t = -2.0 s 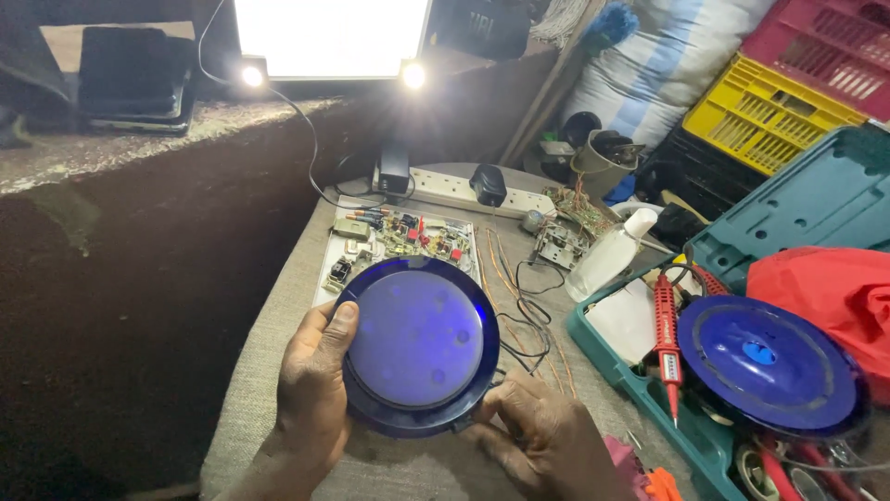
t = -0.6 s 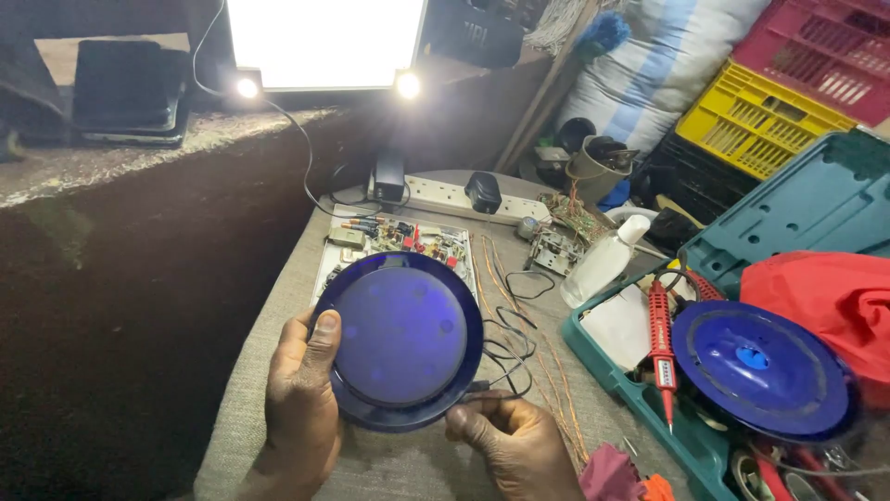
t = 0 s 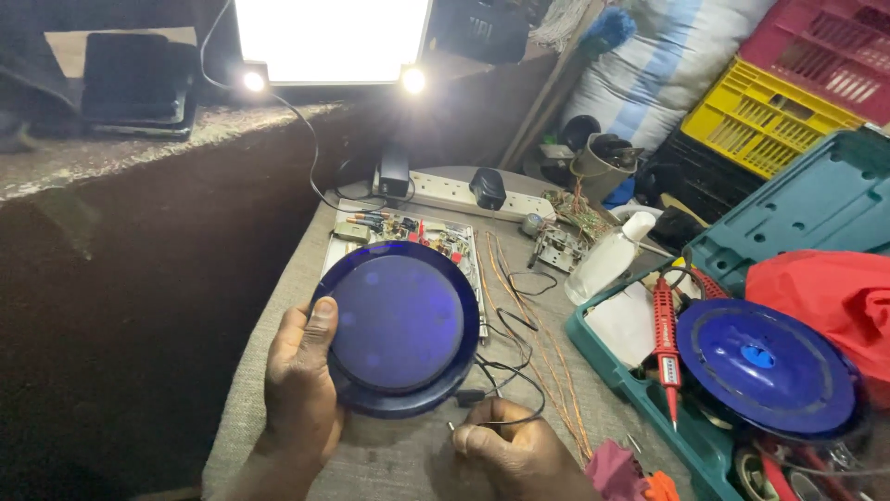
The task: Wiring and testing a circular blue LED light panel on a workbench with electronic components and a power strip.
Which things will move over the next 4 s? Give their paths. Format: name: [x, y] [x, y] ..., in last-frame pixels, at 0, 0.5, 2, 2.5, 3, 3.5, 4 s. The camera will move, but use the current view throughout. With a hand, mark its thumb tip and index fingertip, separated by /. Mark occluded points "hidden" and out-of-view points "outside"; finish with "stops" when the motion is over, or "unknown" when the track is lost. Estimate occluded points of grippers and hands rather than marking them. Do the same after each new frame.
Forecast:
black power cable with inline switch: [503, 373] [494, 382] [518, 389] [513, 377] [513, 370] stops
right hand: [458, 431]/[468, 437] [479, 478]/[442, 464] [467, 441]/[439, 418] [472, 430]/[473, 410] [466, 426]/[458, 421] stops

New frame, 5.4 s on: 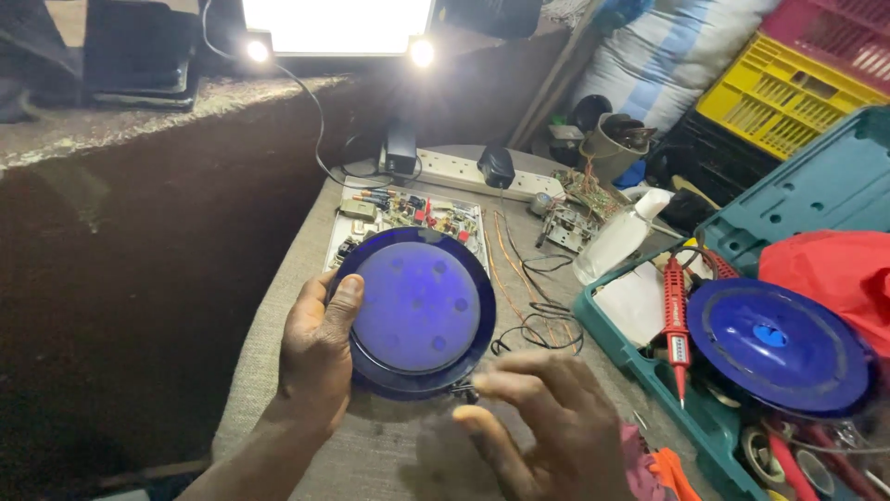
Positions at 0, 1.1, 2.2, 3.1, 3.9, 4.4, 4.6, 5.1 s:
round blue LED light panel: [412, 312] [410, 313] [431, 332] [449, 341] stops
black power cable with inline switch: [523, 337] [521, 341] [525, 421] stops
left hand: [351, 279]/[357, 265] [344, 280]/[357, 271] [368, 288]/[379, 263] [355, 285]/[418, 277] [359, 286]/[426, 283] [358, 285]/[435, 285] stops
right hand: [457, 415]/[482, 396] [465, 402]/[472, 399] [504, 358]/[519, 316] [534, 345]/[529, 299] stops

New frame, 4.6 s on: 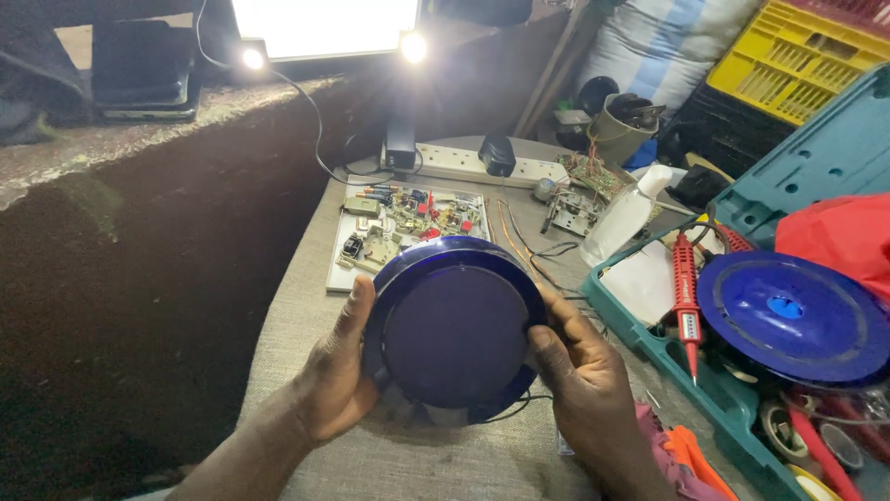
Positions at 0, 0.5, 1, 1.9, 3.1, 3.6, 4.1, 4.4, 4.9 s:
round blue LED light panel: [453, 331] [454, 332] [451, 334] [455, 338] [446, 349] stops
left hand: [356, 276]/[435, 274] [358, 277]/[441, 274] [354, 279]/[441, 274] [359, 280]/[447, 280] [347, 293]/[449, 288] [352, 292]/[461, 299] [357, 286]/[442, 284] [359, 283]/[448, 288] [356, 286]/[444, 282]
right hand: [534, 329]/[529, 281] [536, 328]/[528, 281] [534, 332]/[527, 285] [539, 331]/[530, 289] [534, 337]/[527, 298] stops

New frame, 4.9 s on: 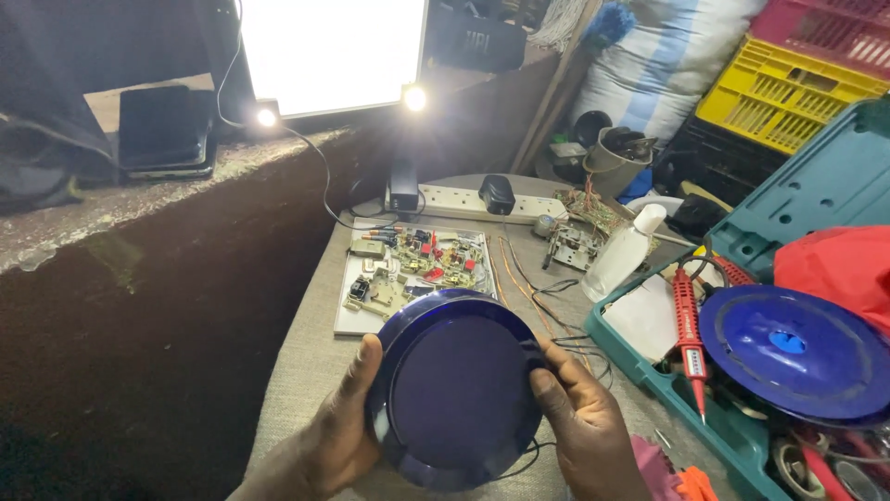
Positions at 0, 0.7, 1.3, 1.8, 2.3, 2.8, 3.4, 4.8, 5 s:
round blue LED light panel: [455, 390] [451, 394] [456, 386] [404, 347] [408, 350] [412, 354] [440, 368] [451, 380] [454, 379]
black power cable with inline switch: [537, 449] [537, 449] [537, 449] [565, 371] [553, 375] [547, 302] stops
left hand: [365, 337]/[449, 326] [360, 336]/[453, 328] [366, 346]/[438, 328] [325, 320]/[374, 300] [330, 319]/[382, 302] [331, 320]/[382, 305] [364, 327]/[405, 327] [408, 332]/[449, 317] [408, 333]/[447, 316]
right hand: [538, 375]/[533, 339] [533, 376]/[517, 339] [542, 368]/[531, 337] [463, 434]/[483, 407] [463, 428]/[481, 406] [524, 355]/[512, 341] [477, 178]/[502, 167] [485, 186]/[496, 181] [497, 181]/[497, 183]

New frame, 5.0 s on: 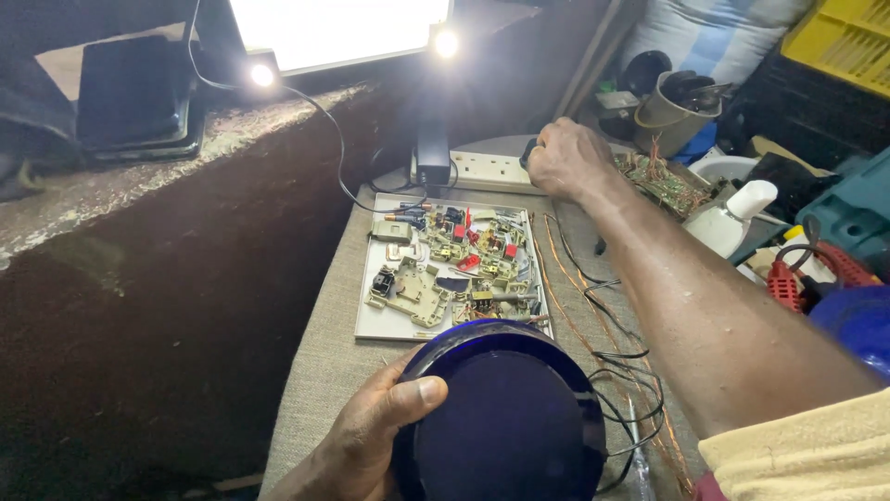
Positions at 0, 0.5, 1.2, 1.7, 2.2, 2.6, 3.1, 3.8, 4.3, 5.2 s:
round blue LED light panel: [501, 426] [501, 429] [494, 433] [516, 429] [521, 436] [524, 439] [526, 440] [513, 445] [394, 423] [384, 406]
black power cable with inline switch: [627, 406] [627, 406] [627, 406] [627, 406] [627, 406] [627, 406] [627, 406] [627, 406] [627, 406] [573, 455]
left hand: [443, 376]/[487, 330] [444, 386]/[482, 347] [433, 381]/[478, 337] [400, 350]/[502, 351] [414, 374]/[511, 364] [418, 372]/[501, 357] [416, 377]/[510, 384] [412, 382]/[505, 370] [290, 375]/[330, 381] [262, 382]/[347, 337]
right hand: [543, 147]/[541, 147] [571, 168]/[540, 148] [563, 224]/[536, 228] [644, 372]/[594, 343] [648, 380]/[595, 347] [652, 384]/[597, 351] [652, 389]/[604, 350] [631, 378]/[585, 352] [778, 346]/[726, 325] [581, 479]/[547, 423]

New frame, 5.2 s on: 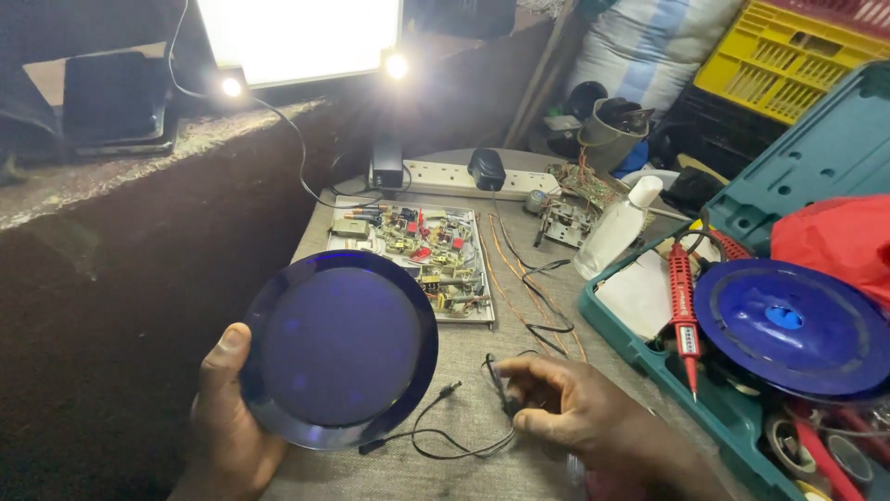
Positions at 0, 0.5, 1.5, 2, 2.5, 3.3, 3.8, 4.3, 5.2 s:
round blue LED light panel: [338, 349] [344, 351] [387, 354] [403, 356] [407, 349] [416, 337] stops
black power cable with inline switch: [506, 401] [523, 395] [540, 339] stops
right hand: [515, 424]/[488, 382] [528, 410]/[510, 369] [456, 157]/[504, 160] [456, 160]/[499, 165] [457, 159]/[500, 167] [454, 154]/[506, 159] [468, 168]/[505, 159] [483, 179]/[500, 177] [486, 166]/[495, 169]

